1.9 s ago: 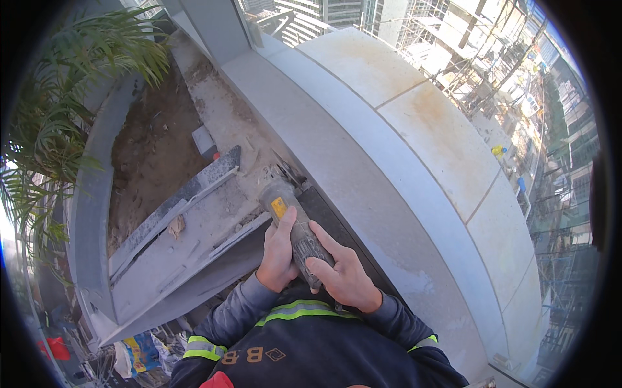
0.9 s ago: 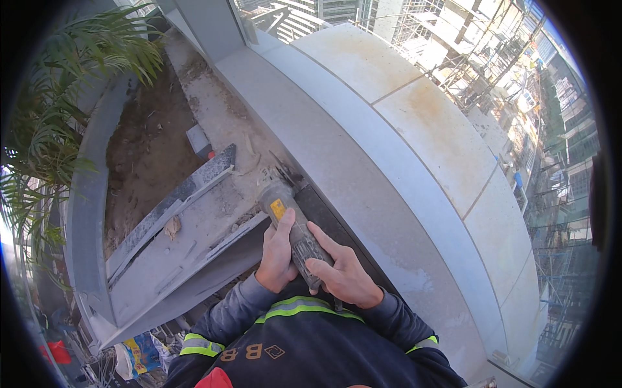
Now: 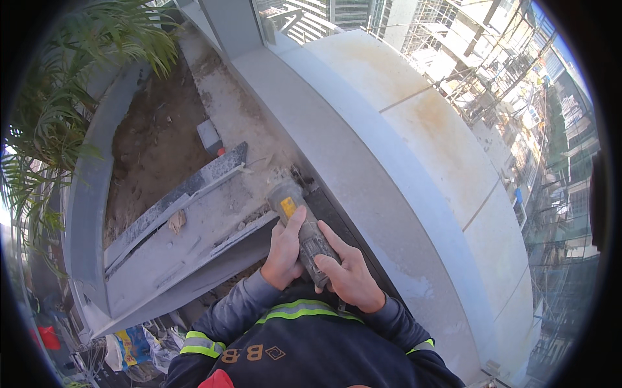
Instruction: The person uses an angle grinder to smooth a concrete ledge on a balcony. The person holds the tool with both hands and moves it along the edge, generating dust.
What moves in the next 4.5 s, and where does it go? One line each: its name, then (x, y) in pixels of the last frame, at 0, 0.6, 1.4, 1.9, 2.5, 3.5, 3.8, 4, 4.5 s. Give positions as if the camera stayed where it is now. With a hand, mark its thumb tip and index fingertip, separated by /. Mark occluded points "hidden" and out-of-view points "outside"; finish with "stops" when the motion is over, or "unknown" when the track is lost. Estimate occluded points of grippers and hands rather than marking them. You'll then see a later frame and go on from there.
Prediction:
right hand: (318, 260)/(320, 223) (318, 260)/(319, 224) (320, 259)/(321, 223) (316, 262)/(319, 228) (320, 261)/(323, 226) (322, 257)/(324, 223) (325, 252)/(325, 220) (327, 248)/(326, 220) (323, 247)/(323, 220)

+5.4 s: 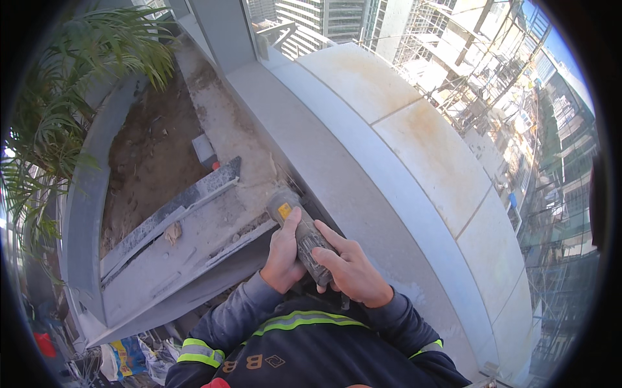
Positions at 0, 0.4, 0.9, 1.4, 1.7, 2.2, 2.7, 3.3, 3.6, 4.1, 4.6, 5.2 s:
grey angle grinder with yellow label: (300, 224) (298, 226) (272, 235) (241, 250) (249, 252) (248, 249) (280, 232) (286, 233) stops
left hand: (290, 208)/(310, 218) (289, 210)/(307, 220) (266, 226)/(287, 230) (244, 259)/(247, 243) (242, 247)/(260, 245) (243, 244)/(260, 246) (273, 225)/(289, 225) (280, 228)/(297, 231) stops
right hand: (315, 251)/(315, 225) (313, 254)/(314, 229) (293, 288)/(299, 240) (265, 305)/(262, 245) (266, 306)/(271, 248) (264, 301)/(269, 247) (293, 275)/(298, 228) (301, 275)/(303, 233) stops

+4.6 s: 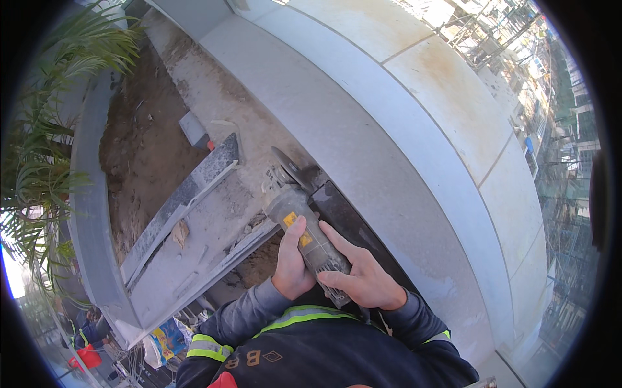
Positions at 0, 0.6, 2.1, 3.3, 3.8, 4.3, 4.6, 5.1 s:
left hand: (293, 217)/(316, 217) (294, 218)/(318, 219) (290, 219)/(315, 218) (302, 215)/(318, 215) (303, 215)/(319, 213) (297, 220)/(316, 219) (302, 215)/(318, 214) (306, 211)/(321, 212)

